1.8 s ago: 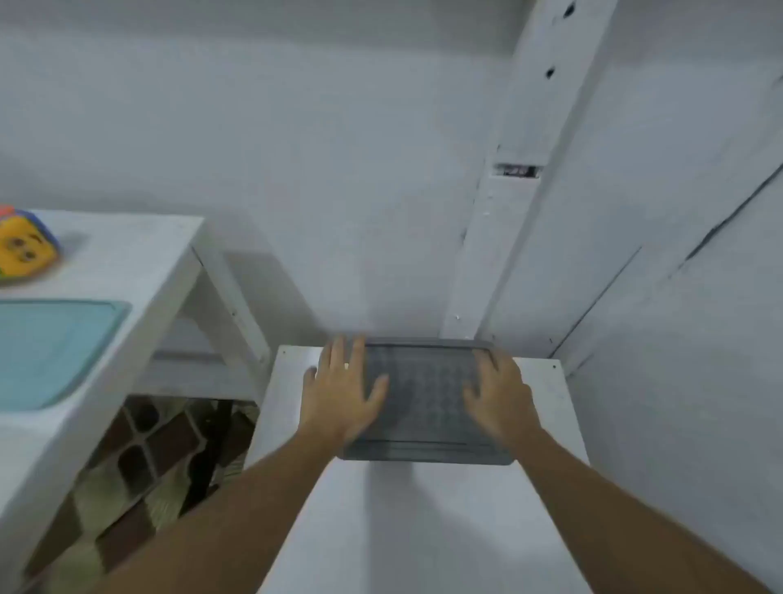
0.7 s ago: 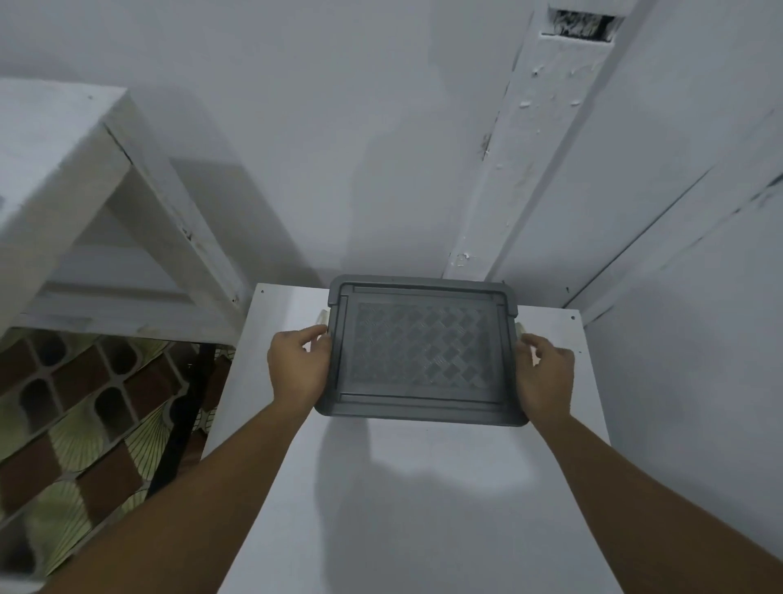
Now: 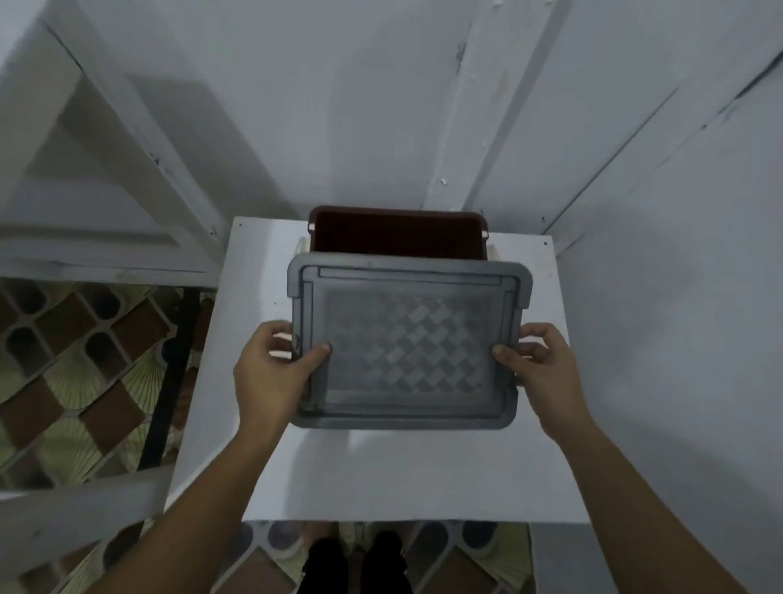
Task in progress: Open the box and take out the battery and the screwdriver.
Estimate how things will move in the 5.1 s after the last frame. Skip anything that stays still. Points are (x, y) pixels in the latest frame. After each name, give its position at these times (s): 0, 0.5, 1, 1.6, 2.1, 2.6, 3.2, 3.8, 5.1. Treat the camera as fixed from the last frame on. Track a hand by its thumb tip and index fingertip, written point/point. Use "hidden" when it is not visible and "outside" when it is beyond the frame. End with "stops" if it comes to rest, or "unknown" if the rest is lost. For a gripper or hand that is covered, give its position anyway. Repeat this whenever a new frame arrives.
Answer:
gray plastic box lid: (407, 342) (390, 423) (388, 411) (385, 387) stops
bunch of white and blue batteries: hidden (365, 312) (365, 312) (365, 312) (380, 312) (383, 312) (382, 318) (385, 313) (382, 325)
bunch of mostly orange batteries: hidden (418, 305) (418, 305) (418, 305) (413, 307) (409, 314) (408, 320) stops
left hand: (326, 343)/(296, 328) (328, 422)/(307, 411) (327, 408)/(304, 402) (375, 312)/(374, 290) (385, 321)/(388, 297) (392, 324)/(388, 306) (394, 323)/(392, 325) (400, 323)/(390, 323) (383, 327)/(393, 281)
right hand: (496, 346)/(511, 336) (458, 422)/(472, 415) (459, 410)/(471, 402) (411, 323)/(416, 308) (412, 316)/(400, 288) (414, 324)/(397, 303) (416, 323)/(396, 314) (417, 325)/(396, 320) (413, 327)/(397, 321)

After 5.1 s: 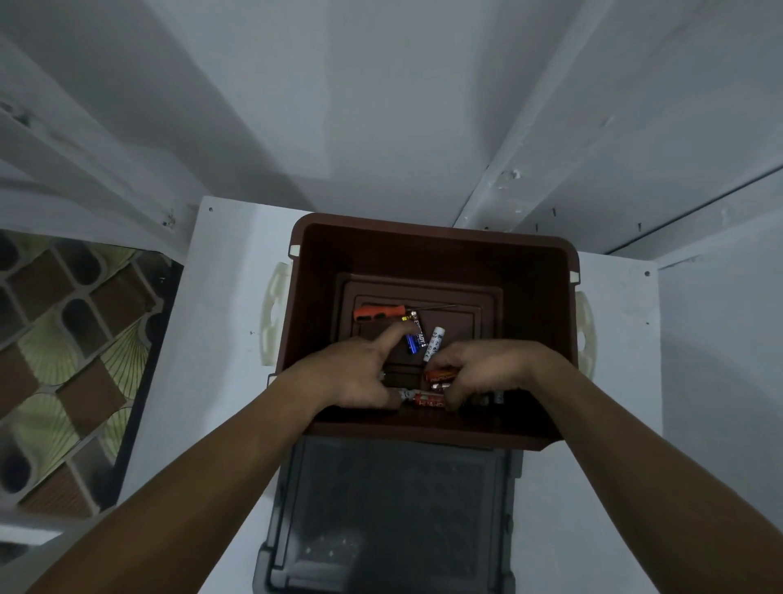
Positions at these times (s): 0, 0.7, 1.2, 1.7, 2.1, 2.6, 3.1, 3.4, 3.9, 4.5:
bunch of white and blue batteries: (399, 389) (392, 381) (398, 385) (405, 388) (408, 383) (407, 385) (406, 381) (395, 332) hidden hidden
bunch of mostly orange batteries: (434, 387) (434, 388) (438, 388) (441, 389) (440, 390) (446, 386) (450, 377) (463, 346) hidden hidden
left hand: (400, 399)/(420, 324) (413, 398)/(403, 371) (413, 399)/(404, 382) (410, 401)/(411, 398) (420, 399)/(411, 402) (415, 399)/(405, 403) (411, 396)/(397, 400) (410, 340)/(405, 357) unknown
right hand: (444, 406)/(420, 382) (443, 406)/(420, 384) (446, 406)/(419, 392) (449, 407)/(425, 398) (447, 412)/(433, 402) (449, 413)/(433, 400) (452, 409)/(436, 391) (449, 377)/(436, 355) unknown

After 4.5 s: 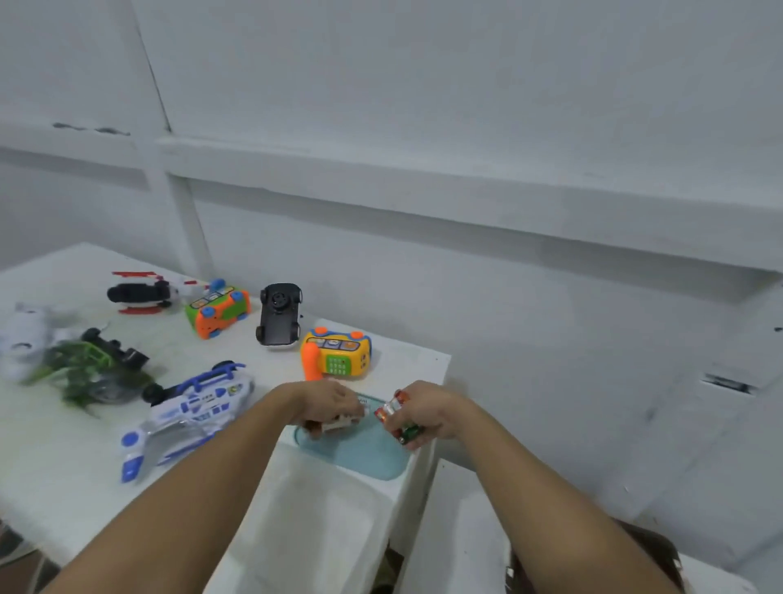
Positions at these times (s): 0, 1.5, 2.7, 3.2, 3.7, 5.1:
bunch of mostly orange batteries: (395, 412) (369, 414) hidden hidden hidden hidden
bunch of black and white batteries: (586, 586) (586, 586) (586, 586) (588, 584) outside outside
left hand: (362, 407)/(352, 419) (353, 403)/(353, 382) outside/(561, 589) (600, 591)/(579, 575) outside/(595, 585) outside
right hand: (385, 430)/(389, 420) (374, 414)/(377, 389) outside outside outside outside

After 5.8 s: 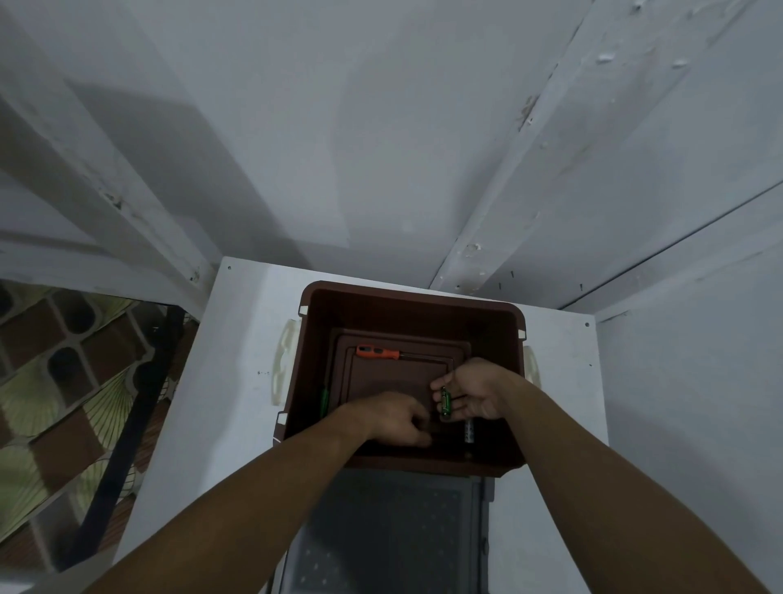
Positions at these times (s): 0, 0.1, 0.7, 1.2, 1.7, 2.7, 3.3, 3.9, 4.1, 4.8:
bunch of black and white batteries: hidden hidden hidden hidden hidden (427, 444) hidden hidden hidden (367, 426)
green battery: (445, 403) (445, 403) (448, 380) (452, 377) (449, 374) (448, 369) (448, 371) (449, 375) stops
left hand: (428, 436)/(423, 435) (430, 435)/(421, 437) (457, 439)/(467, 426) (448, 437)/(471, 404) (430, 432)/(471, 392) (456, 438)/(469, 423) (422, 438)/(416, 429) (393, 439)/(377, 434) (393, 440)/(383, 437) (398, 441)/(368, 434)
right hand: (451, 394)/(434, 393) (450, 394)/(433, 392) (449, 367)/(432, 368) (459, 361)/(437, 360) (457, 355)/(436, 355) (451, 350)/(435, 350) (457, 356)/(436, 352) (457, 359)/(435, 357) stops

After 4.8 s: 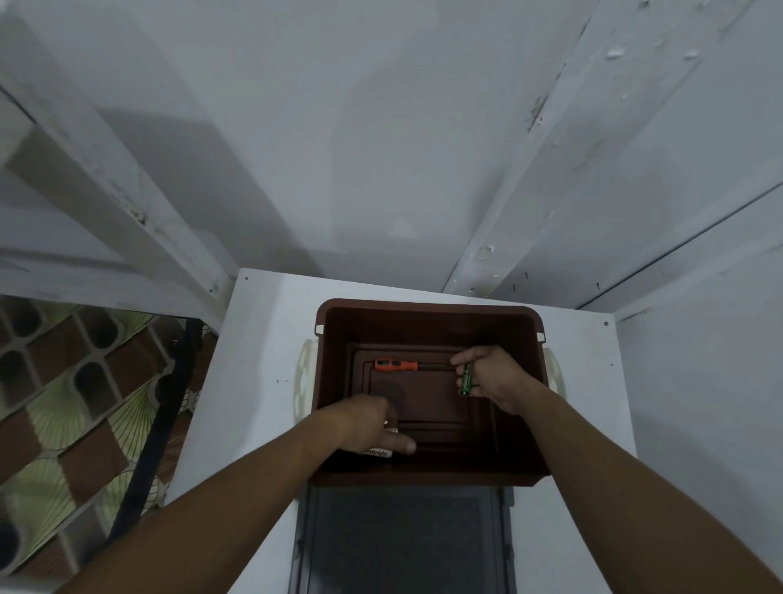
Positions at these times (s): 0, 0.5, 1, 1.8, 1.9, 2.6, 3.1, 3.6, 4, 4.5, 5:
orange-handled screwdriver: (412, 366) (412, 366) (412, 366) (412, 366) (412, 366) (412, 366) (412, 366) (412, 366) (412, 366) (412, 366) (394, 365)
bunch of black and white batteries: (387, 431) (385, 398) (378, 388) (358, 372) (355, 376) (355, 381) (347, 389) (349, 391) (366, 374) (378, 346) (381, 358)
green battery: (466, 381) (466, 383) (413, 424) hidden hidden hidden hidden hidden hidden (450, 426) (440, 412)
white battery: (379, 452) (355, 443) (340, 420) (340, 420) (340, 420) (328, 413) (326, 414) (339, 421) (372, 437) (425, 400) (442, 386)
left hand: (418, 446)/(388, 440) (420, 417)/(397, 414) (362, 390)/(370, 374) (345, 363)/(354, 356) (344, 369)/(351, 366) (334, 386)/(347, 378) (329, 392)/(345, 377) (323, 400)/(342, 384) (363, 392)/(364, 385) (381, 368)/(375, 369) (383, 362)/(379, 348)
right hand: (475, 366)/(450, 366) (474, 370)/(451, 369) (416, 406)/(394, 412) (367, 418)/(341, 391) (374, 421)/(340, 387) (352, 422)/(352, 418) (349, 430)/(352, 422) (370, 433)/(369, 430) (395, 442)/(398, 434) (430, 395)/(410, 400) (426, 360)/(419, 388)

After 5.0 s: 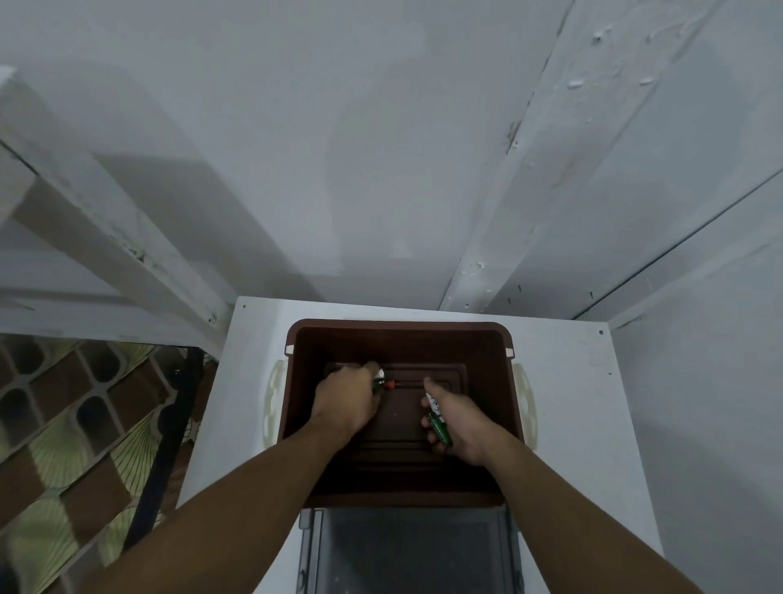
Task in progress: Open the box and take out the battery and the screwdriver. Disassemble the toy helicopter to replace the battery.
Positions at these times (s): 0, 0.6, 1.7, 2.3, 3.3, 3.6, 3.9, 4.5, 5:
orange-handled screwdriver: (391, 385) (382, 384) hidden outside outside hidden hidden hidden hidden
bunch of black and white batteries: (379, 378) (366, 394) hidden outside outside outside hidden hidden hidden
white battery: (433, 405) (460, 410) hidden hidden hidden hidden hidden hidden hidden
left hand: (381, 382)/(377, 368) (384, 396)/(373, 403) outside outside outside outside unknown
right hand: (423, 378)/(418, 407) (430, 379)/(423, 401) outside outside outside outside outside outside unknown

